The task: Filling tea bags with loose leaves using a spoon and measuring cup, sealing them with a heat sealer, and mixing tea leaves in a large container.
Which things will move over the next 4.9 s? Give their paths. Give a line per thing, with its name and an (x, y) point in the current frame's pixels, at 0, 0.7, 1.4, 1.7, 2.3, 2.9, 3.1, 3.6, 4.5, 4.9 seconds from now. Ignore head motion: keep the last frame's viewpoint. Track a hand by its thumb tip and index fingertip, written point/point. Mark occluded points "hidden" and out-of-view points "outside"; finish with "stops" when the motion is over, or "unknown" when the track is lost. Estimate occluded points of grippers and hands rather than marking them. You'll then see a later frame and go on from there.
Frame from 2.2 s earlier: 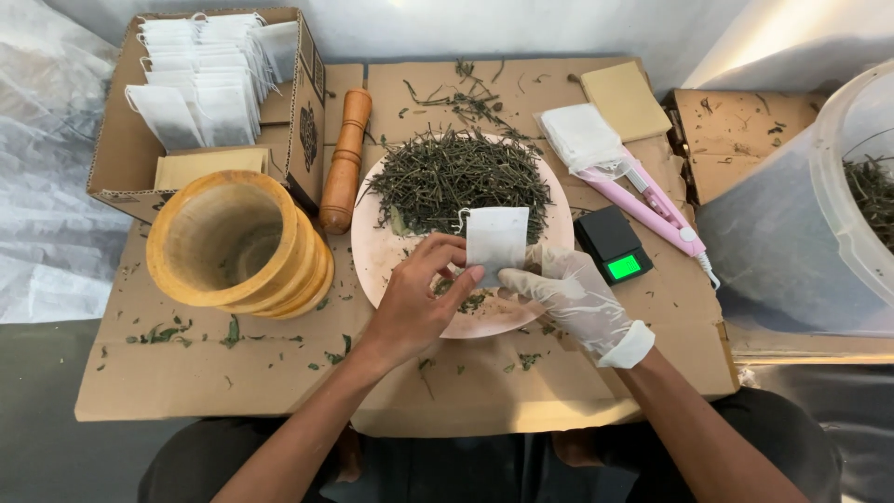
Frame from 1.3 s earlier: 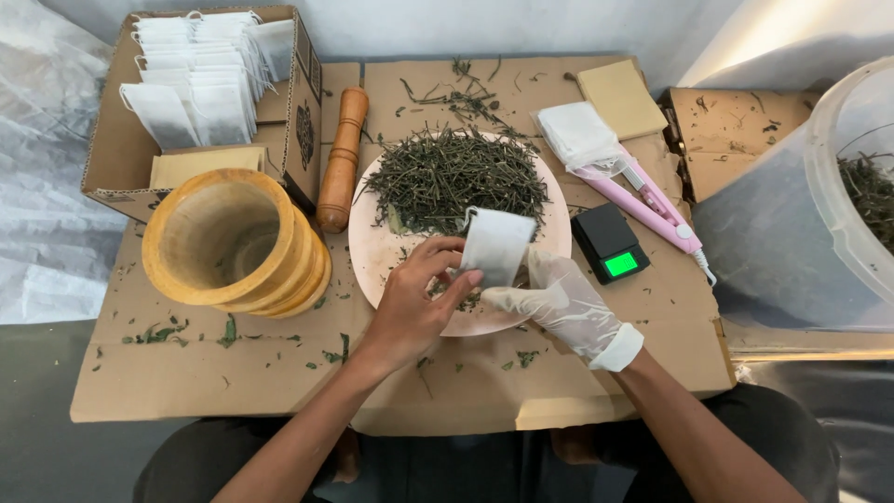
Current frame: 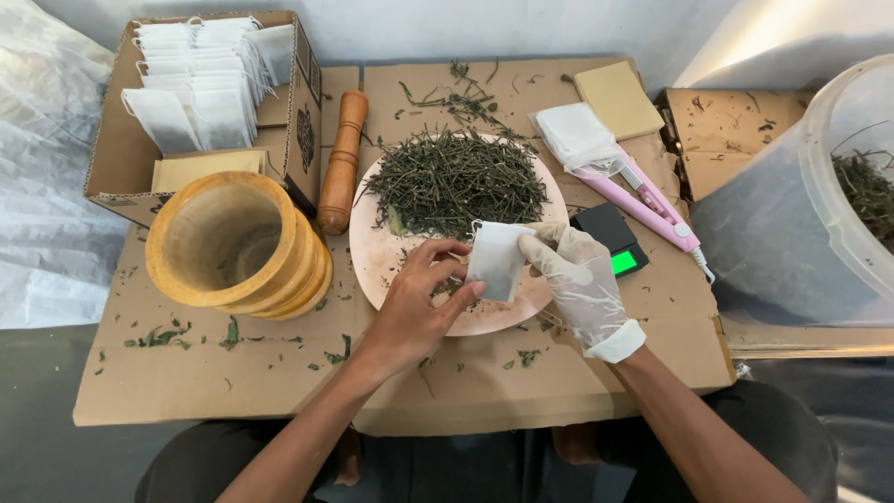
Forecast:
filled white tea bag: (497, 260) (522, 223) (495, 268) (600, 217) (617, 217) (613, 217) (614, 219) (613, 205) (330, 101) (223, 54)
left hand: (482, 287)/(473, 289) (422, 227)/(423, 228) (477, 278)/(479, 276) (453, 267)/(471, 249) (452, 269)/(463, 252) (457, 265)/(468, 248) (455, 265)/(466, 247) (472, 274)/(484, 258) (341, 131)/(340, 122) (241, 81)/(215, 82)
right hand: (514, 239)/(518, 239) (515, 236)/(527, 228) (505, 263)/(509, 250) (624, 204)/(632, 199) (644, 226)/(670, 214) (642, 221)/(667, 222) (637, 218)/(659, 222) (641, 205)/(674, 162) (348, 99)/(351, 76) (248, 33)/(234, 33)

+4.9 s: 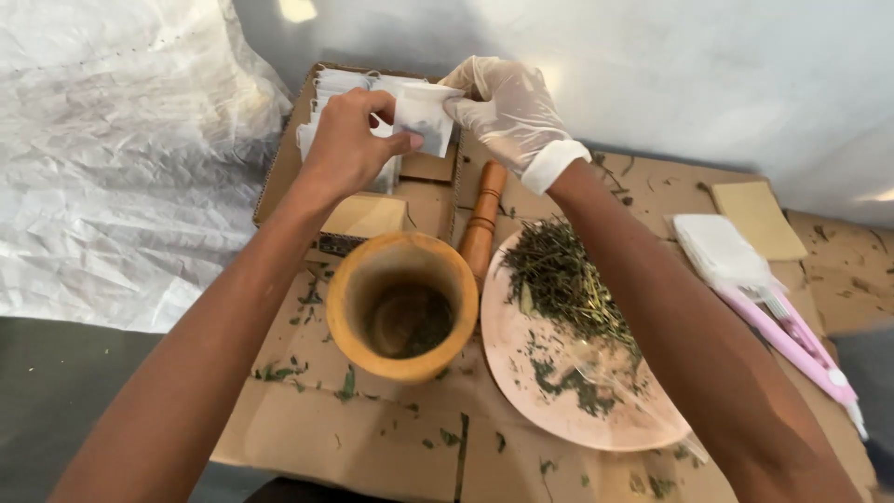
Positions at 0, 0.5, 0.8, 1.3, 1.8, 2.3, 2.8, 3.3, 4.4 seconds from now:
filled white tea bag: (425, 119) (428, 114) (430, 121) (440, 121) stops
left hand: (421, 141)/(399, 138) (427, 131)/(410, 69) (398, 128)/(416, 65) (424, 123)/(414, 55) (436, 105)/(419, 63) (524, 237)/(515, 223) (564, 359)/(570, 340) (577, 367)/(570, 322) (592, 382)/(574, 317)
right hand: (458, 106)/(446, 105) (449, 117)/(454, 104) (456, 97)/(448, 118) (451, 95)/(457, 63) (462, 98)/(470, 76) (569, 215)/(590, 214) (670, 400)/(684, 396) (635, 412)/(643, 400) (716, 388)/(762, 334)

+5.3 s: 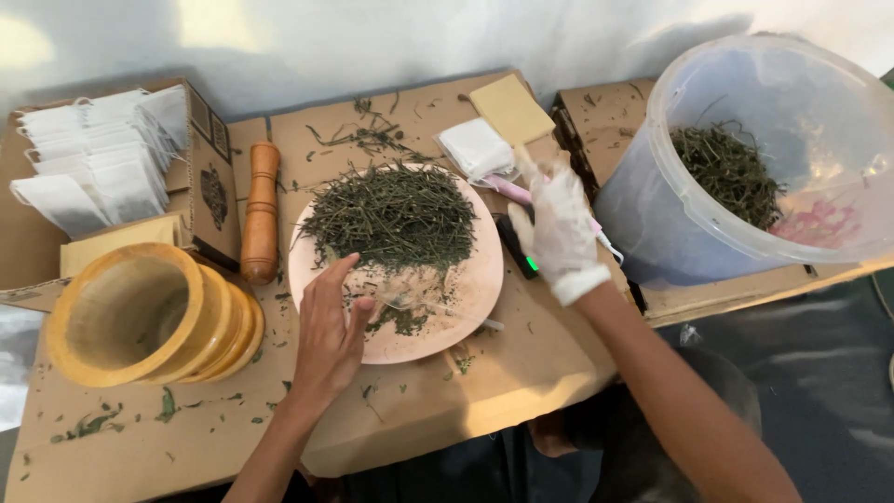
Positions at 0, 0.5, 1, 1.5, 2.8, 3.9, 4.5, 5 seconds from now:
pack of empty white tea bags: (476, 148) (440, 127) stops
left hand: (366, 303)/(359, 257) (376, 296)/(361, 253) (500, 307)/(519, 282) (803, 111)/(795, 57) (778, 90)/(764, 64) (781, 95)/(769, 71) stops
right hand: (513, 203)/(522, 148) (466, 159)/(473, 134) (737, 129)/(706, 123) (717, 186)/(723, 169) (695, 214)/(663, 178) (687, 243)/(674, 214) (679, 251)/(650, 218) (668, 237)/(649, 224)

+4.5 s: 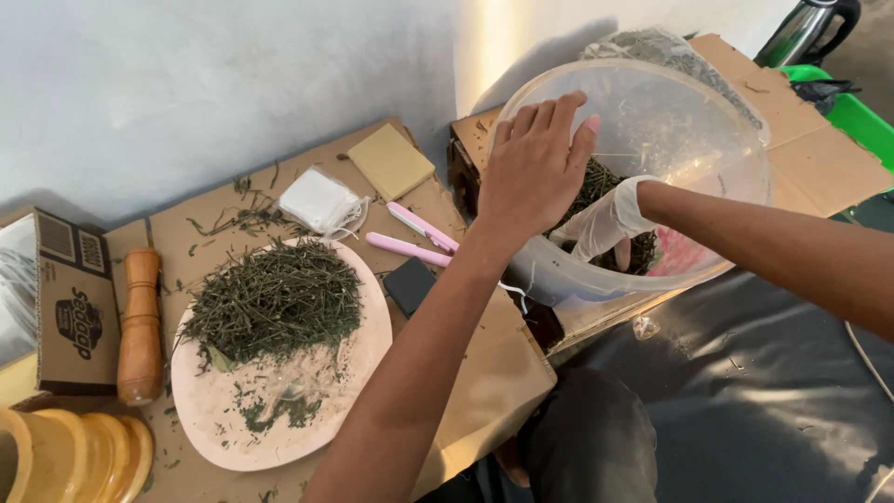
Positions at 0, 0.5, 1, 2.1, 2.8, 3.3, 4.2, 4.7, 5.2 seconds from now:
clear plastic spoon: (313, 393) (313, 393) (313, 393) (313, 393) (313, 393) (313, 393) (313, 393) (302, 361) (284, 345)
handful of dried tea leaves: hidden hidden (610, 255) (636, 150) (328, 257) (272, 387) (256, 411) stops
left hand: (590, 129)/(585, 102) (591, 126)/(585, 97) (594, 128)/(587, 100) (596, 116)/(592, 74) (210, 259)/(195, 204) (167, 356)/(194, 317) (211, 358)/(263, 351) (218, 375)/(263, 364) (220, 381)/(264, 371)
right hand: (567, 276)/(546, 241) (557, 262)/(550, 245) (575, 286)/(563, 249) (604, 147)/(606, 129) (290, 264)/(297, 247) (229, 410)/(253, 364) (280, 357)/(283, 345) (334, 376)/(341, 364) (328, 345)/(329, 336)

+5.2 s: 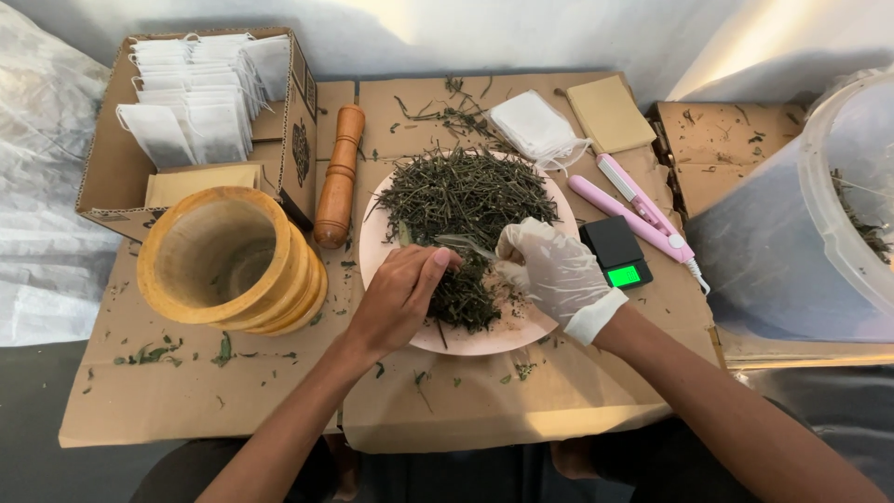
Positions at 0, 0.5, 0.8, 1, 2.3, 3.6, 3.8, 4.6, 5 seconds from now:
clear plastic spoon: (472, 247) (464, 245) (462, 244) (462, 247) (451, 243) (459, 246) (459, 246) (456, 243) (470, 240)
left hand: (442, 252)/(463, 262) (441, 251)/(464, 262) (430, 248)/(456, 251) (407, 233)/(435, 227) (400, 231)/(402, 229) (422, 243)/(440, 242) stops
right hand: (500, 266)/(506, 257) (492, 258)/(487, 258) (494, 264)/(481, 262) (493, 269)/(479, 266) (476, 251)/(479, 246) (496, 266)/(481, 259) (499, 266)/(481, 259) (476, 255)/(483, 257) (525, 190)/(528, 180)

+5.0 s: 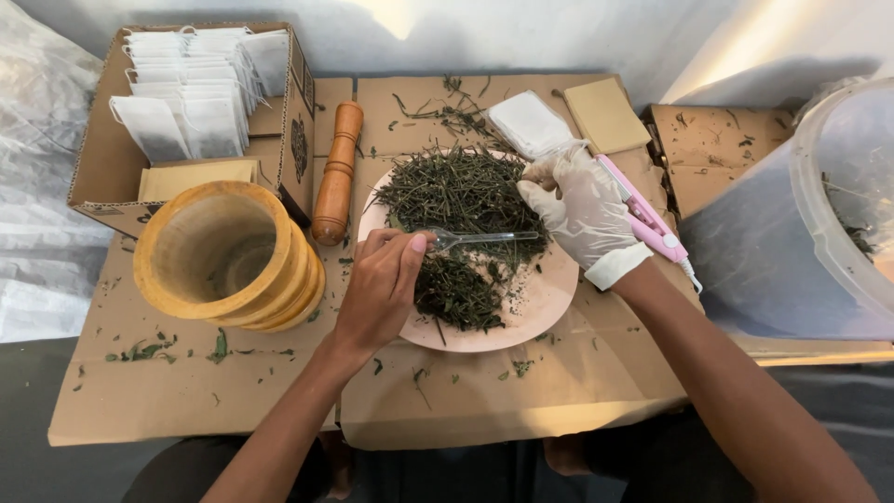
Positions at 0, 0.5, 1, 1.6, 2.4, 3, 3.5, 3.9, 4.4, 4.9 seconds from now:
clear plastic spoon: (472, 239) (471, 239) (470, 241) (466, 250) (473, 248) (511, 249) stops
left hand: (418, 239)/(440, 238) (417, 240)/(439, 239) (416, 239)/(438, 237) (415, 239)/(437, 238) (413, 244)/(434, 245) (517, 261)/(520, 224) outside outside outside (779, 167)/(881, 118)
right hand: (525, 189)/(527, 180) (528, 255)/(534, 251) (518, 245)/(519, 237) (509, 260)/(510, 247) (491, 244)/(484, 247) (674, 233)/(656, 217) (800, 273)/(787, 264) (763, 282)/(755, 259) (770, 319)/(741, 275) (770, 300)/(761, 299)

